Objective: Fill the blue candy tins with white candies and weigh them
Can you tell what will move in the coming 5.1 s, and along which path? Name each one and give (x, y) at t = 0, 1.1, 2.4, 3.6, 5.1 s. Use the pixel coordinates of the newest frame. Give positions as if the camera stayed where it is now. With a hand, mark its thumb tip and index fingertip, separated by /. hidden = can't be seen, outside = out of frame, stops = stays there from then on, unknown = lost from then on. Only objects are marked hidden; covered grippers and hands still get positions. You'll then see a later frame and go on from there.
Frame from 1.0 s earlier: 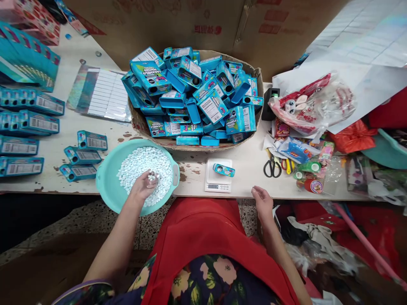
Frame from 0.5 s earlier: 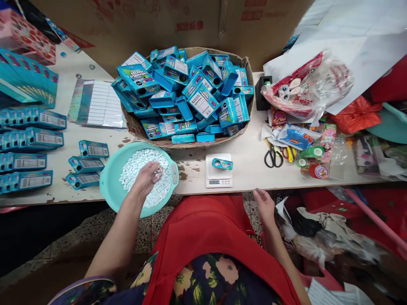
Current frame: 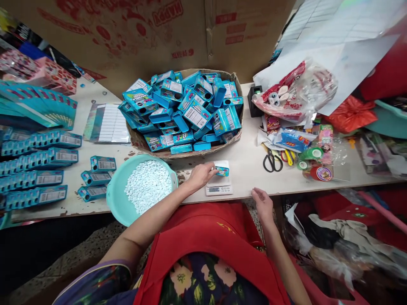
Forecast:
blue candy tin: (221, 171) (220, 171) (116, 155) stops
blue candy tin: (221, 121) (221, 121) (222, 128) (183, 182) (157, 189)
handful of white candies: hidden hidden hidden (148, 188) (130, 190)
left hand: (217, 170)/(213, 171) (215, 170)/(213, 169) (125, 172)/(128, 170) (142, 180)/(150, 179) (120, 177)/(128, 183)
right hand: (252, 192)/(254, 189) (251, 190)/(253, 188) (217, 132)/(229, 122) (185, 160)/(167, 174) (151, 194)/(150, 186)

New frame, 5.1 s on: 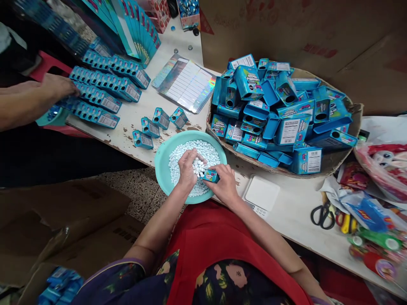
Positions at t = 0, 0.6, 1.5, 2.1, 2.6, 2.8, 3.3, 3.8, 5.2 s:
blue candy tin: (209, 175) (208, 176) (212, 173) (224, 179) (232, 181) (225, 178) (209, 174) (212, 174) (214, 173)
handful of white candies: (198, 166) (199, 167) (206, 167) (205, 170) (205, 171) (197, 170) (197, 164) (200, 163) (204, 163)
left hand: (196, 149)/(197, 157) (197, 149)/(199, 155) (203, 151)/(208, 161) (203, 154)/(204, 155) (210, 168)/(207, 169) (200, 159)/(201, 163) (196, 153)/(196, 156) (200, 148)/(197, 151) (202, 145)/(203, 153)
right hand: (206, 178)/(208, 170) (206, 179)/(209, 170) (209, 175)/(211, 167) (217, 185)/(223, 174) (226, 185)/(233, 175) (220, 182)/(227, 172) (206, 178)/(208, 169) (208, 176)/(211, 167) (209, 177)/(213, 167)

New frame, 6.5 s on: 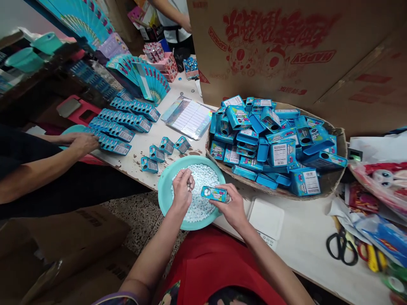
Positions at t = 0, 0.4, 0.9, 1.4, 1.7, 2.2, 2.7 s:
blue candy tin: (214, 194) (216, 190) (212, 194) (274, 220) (281, 220) (278, 217) (278, 217)
handful of white candies: (189, 183) (193, 185) (204, 188) hidden hidden hidden hidden
left hand: (191, 169)/(190, 175) (194, 173)/(192, 179) (205, 178)/(206, 184) (213, 188)/(208, 183) (212, 190)/(210, 192) (193, 171)/(193, 175) (200, 173)/(198, 180)
right hand: (211, 198)/(216, 187) (212, 197)/(218, 186) (207, 200)/(211, 188) (264, 221)/(272, 213) (278, 221)/(285, 217) (311, 219)/(316, 214) (289, 171)/(312, 163)

